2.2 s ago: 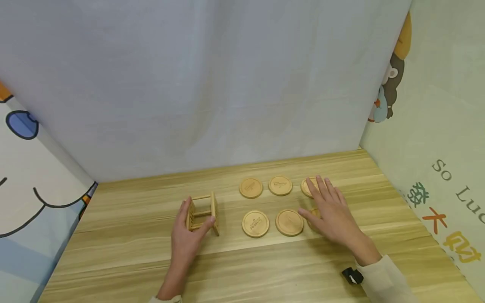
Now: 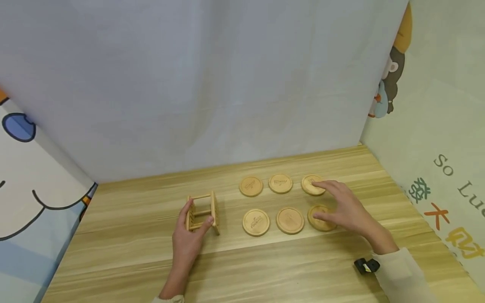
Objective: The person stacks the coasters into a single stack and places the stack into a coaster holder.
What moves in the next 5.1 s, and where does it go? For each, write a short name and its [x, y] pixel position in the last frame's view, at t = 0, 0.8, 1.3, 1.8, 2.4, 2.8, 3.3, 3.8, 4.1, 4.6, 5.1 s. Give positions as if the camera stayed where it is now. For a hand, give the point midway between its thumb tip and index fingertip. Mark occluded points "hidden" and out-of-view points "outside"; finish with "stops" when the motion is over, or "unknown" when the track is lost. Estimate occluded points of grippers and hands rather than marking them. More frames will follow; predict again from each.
right hand: [305, 197] [306, 204] [306, 209] [306, 210] [306, 212] [305, 213] [306, 215] [305, 216] [308, 214] [305, 214] [302, 208]

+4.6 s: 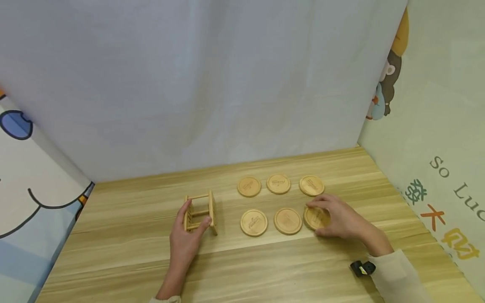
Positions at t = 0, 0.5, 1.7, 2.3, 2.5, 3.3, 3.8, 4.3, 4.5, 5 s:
round wooden coaster: [317, 217] [314, 213] [299, 215] [295, 217] [295, 217] [290, 218] stops
right hand: [303, 215] [300, 209] [287, 212] [284, 213] [283, 213] [280, 214] [278, 215] stops

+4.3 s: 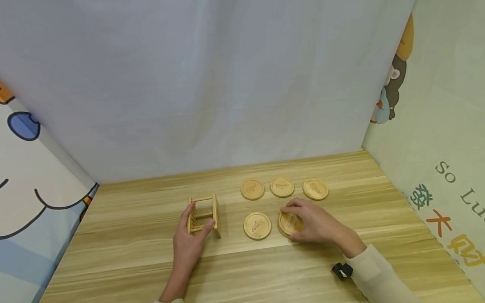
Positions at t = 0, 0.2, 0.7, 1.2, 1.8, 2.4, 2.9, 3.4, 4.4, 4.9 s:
right hand: [280, 219] [280, 220] [280, 220] [279, 219] [274, 215] [266, 215] [258, 217] [251, 219] stops

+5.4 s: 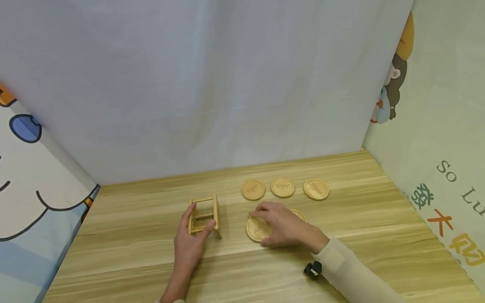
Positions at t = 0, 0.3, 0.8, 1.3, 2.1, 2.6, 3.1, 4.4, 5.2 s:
round wooden coaster: [259, 228] [260, 228] [261, 226] [264, 224] [270, 223] [277, 223] [284, 221] [294, 218] [293, 219]
right hand: [252, 223] [252, 224] [253, 221] [256, 219] [261, 219] [267, 219] [273, 217] [283, 214] [282, 216]

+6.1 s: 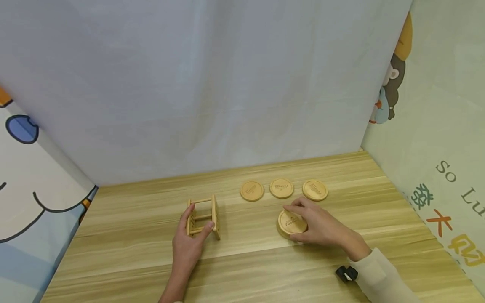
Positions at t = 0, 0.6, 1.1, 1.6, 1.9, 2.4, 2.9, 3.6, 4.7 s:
right hand: [281, 217] [285, 203] [292, 190] [297, 186] [298, 185] [300, 185] stops

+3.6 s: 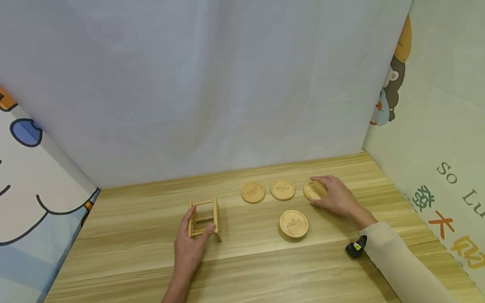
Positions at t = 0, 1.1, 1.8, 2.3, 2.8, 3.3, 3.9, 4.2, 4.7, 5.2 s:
round wooden coaster: [315, 192] [315, 194] [312, 198] [311, 199] [309, 204] [304, 210] [299, 216] [297, 219] [295, 221] [294, 221]
right hand: [303, 188] [303, 190] [300, 193] [299, 195] [297, 199] [293, 205] [288, 212] [286, 214] stops

